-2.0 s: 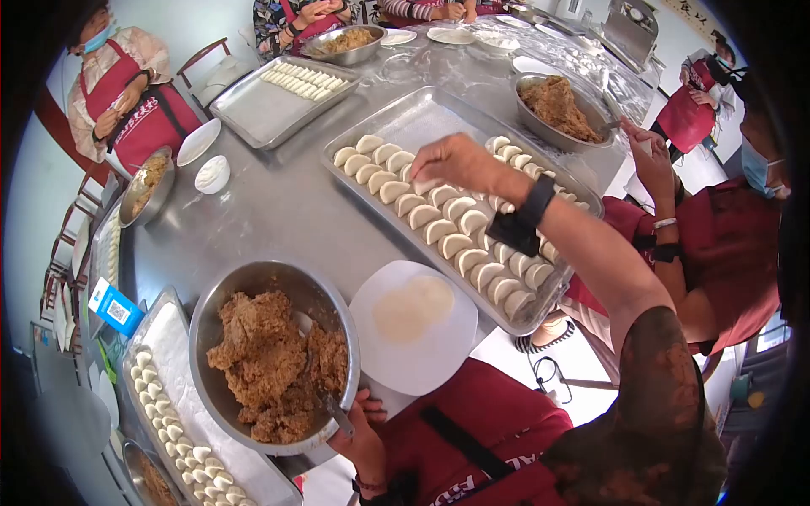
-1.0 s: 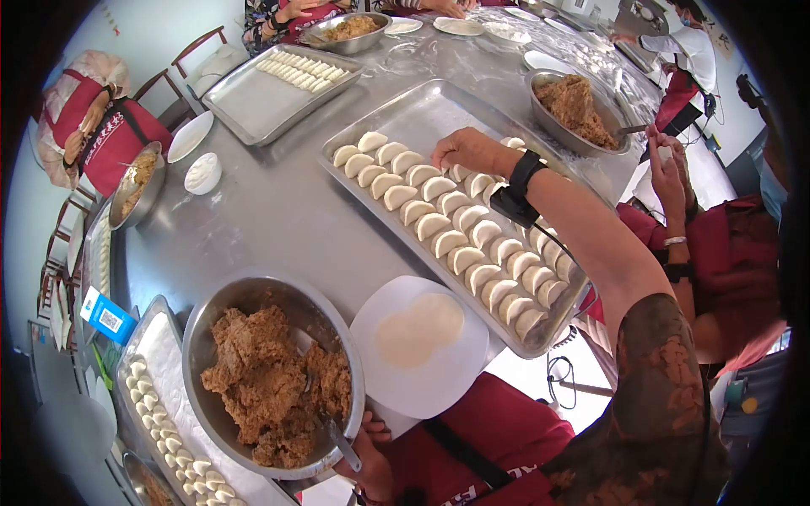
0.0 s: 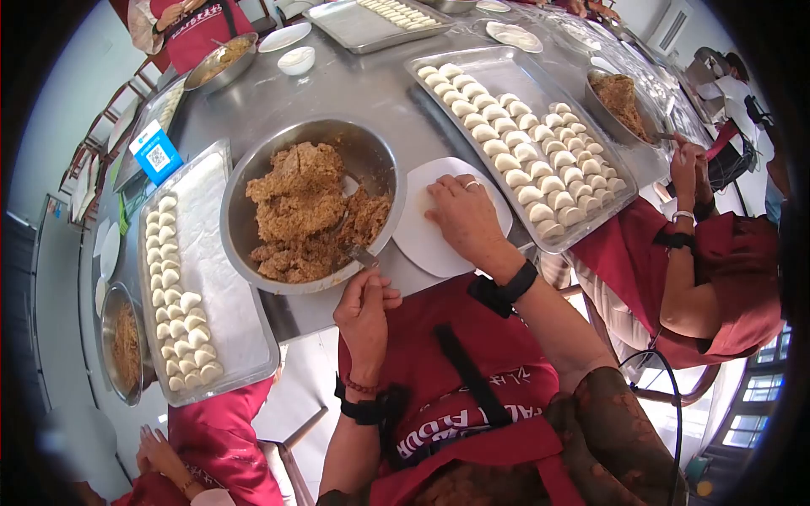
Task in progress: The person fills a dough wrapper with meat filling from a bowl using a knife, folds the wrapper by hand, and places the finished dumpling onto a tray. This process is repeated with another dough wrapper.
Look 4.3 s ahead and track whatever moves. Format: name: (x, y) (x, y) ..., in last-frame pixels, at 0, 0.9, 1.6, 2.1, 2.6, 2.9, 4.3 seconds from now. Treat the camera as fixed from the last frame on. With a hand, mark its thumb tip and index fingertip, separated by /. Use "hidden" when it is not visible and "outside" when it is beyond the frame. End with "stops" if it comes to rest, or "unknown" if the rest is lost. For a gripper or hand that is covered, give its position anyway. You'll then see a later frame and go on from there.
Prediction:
round dough wrapper: (430, 213) (438, 223) (436, 268) (447, 265) (460, 242) (468, 238) (358, 330)
left hand: (373, 278)/(379, 270) (408, 292)/(428, 288) (407, 289)/(429, 288) (412, 293)/(432, 290) (433, 282)/(448, 274) (438, 277)/(451, 269) (338, 319)/(356, 304)
right hand: (431, 214)/(435, 190) (443, 206)/(448, 200) (440, 292)/(431, 273) (459, 284)/(455, 270) (475, 230)/(469, 231) (486, 223)/(473, 225) (370, 275)/(366, 246)

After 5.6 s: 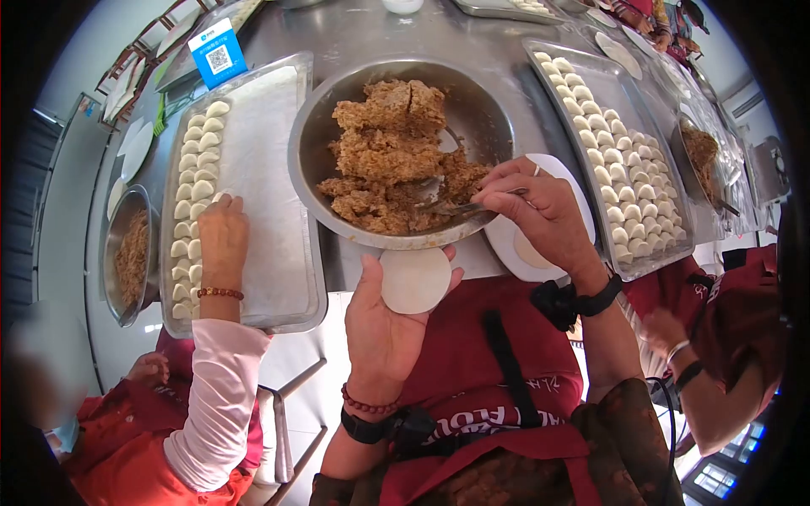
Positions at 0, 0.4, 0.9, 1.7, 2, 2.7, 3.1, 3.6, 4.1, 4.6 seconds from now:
round dough wrapper: (415, 278) (413, 280) (410, 283) (415, 299) (402, 296) (438, 298) (449, 300) (473, 307) (496, 306) (491, 321)
metal filling knife: (466, 207) (477, 212) (447, 280) (435, 314) (464, 327) (456, 211) (462, 219) stops
right hand: (492, 202)/(485, 200) (519, 197)/(499, 201) (488, 330)/(489, 304) (475, 365)/(474, 347) (511, 364)/(511, 345) (468, 241)/(468, 217) (501, 298)/(510, 261) (504, 327)/(506, 302) (511, 319)/(511, 310) (514, 310)/(507, 300)

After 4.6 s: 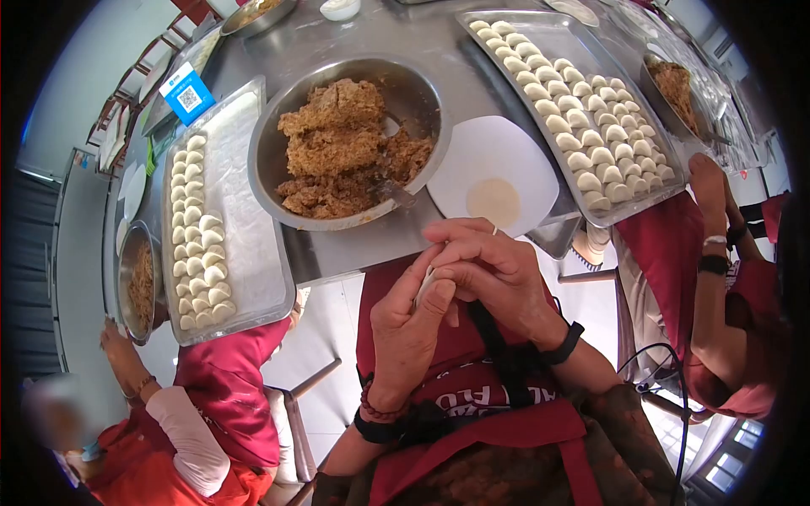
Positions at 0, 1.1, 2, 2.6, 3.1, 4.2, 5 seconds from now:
round dough wrapper: (428, 283) (426, 274) (435, 283) (451, 285) (439, 287) (438, 269) (430, 280)
left hand: (447, 278)/(444, 247) (417, 286)/(420, 244) (440, 285)/(428, 237) (436, 289)/(449, 255) (375, 264)/(447, 256) (425, 285)/(419, 263) (377, 272)/(404, 251)
right hand: (450, 269)/(439, 260) (454, 262)/(442, 255) (456, 268)/(447, 261) (453, 281)/(451, 275) (456, 277)/(455, 273) (460, 250)/(453, 253) (450, 263)/(443, 261)

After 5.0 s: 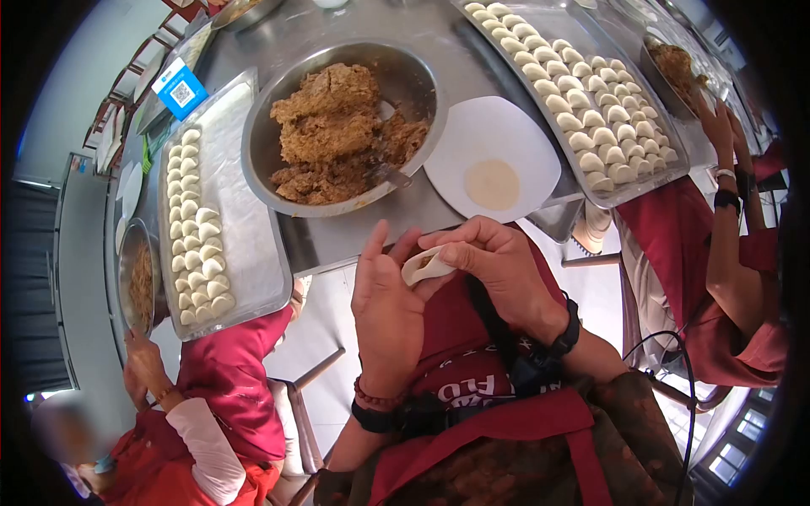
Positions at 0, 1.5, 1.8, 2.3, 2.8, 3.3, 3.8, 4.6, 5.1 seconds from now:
round dough wrapper: (429, 264) (422, 291) (421, 275) (429, 276) (426, 272) (432, 274) (432, 274) (448, 270) (445, 273)
left hand: (374, 257)/(401, 235) (380, 249)/(445, 246) (382, 253)/(429, 238) (407, 253)/(440, 246) (385, 255)/(436, 247) (406, 256)/(434, 241) (392, 251)/(436, 242) (422, 261)/(452, 256) (381, 249)/(444, 238)
right hand: (449, 245)/(442, 245) (436, 285)/(424, 267) (435, 274)/(431, 264) (435, 275)/(427, 257) (437, 270)/(435, 257) (435, 276)/(432, 265) (437, 267)/(431, 259) (440, 275)/(433, 252) (441, 275)/(431, 267)

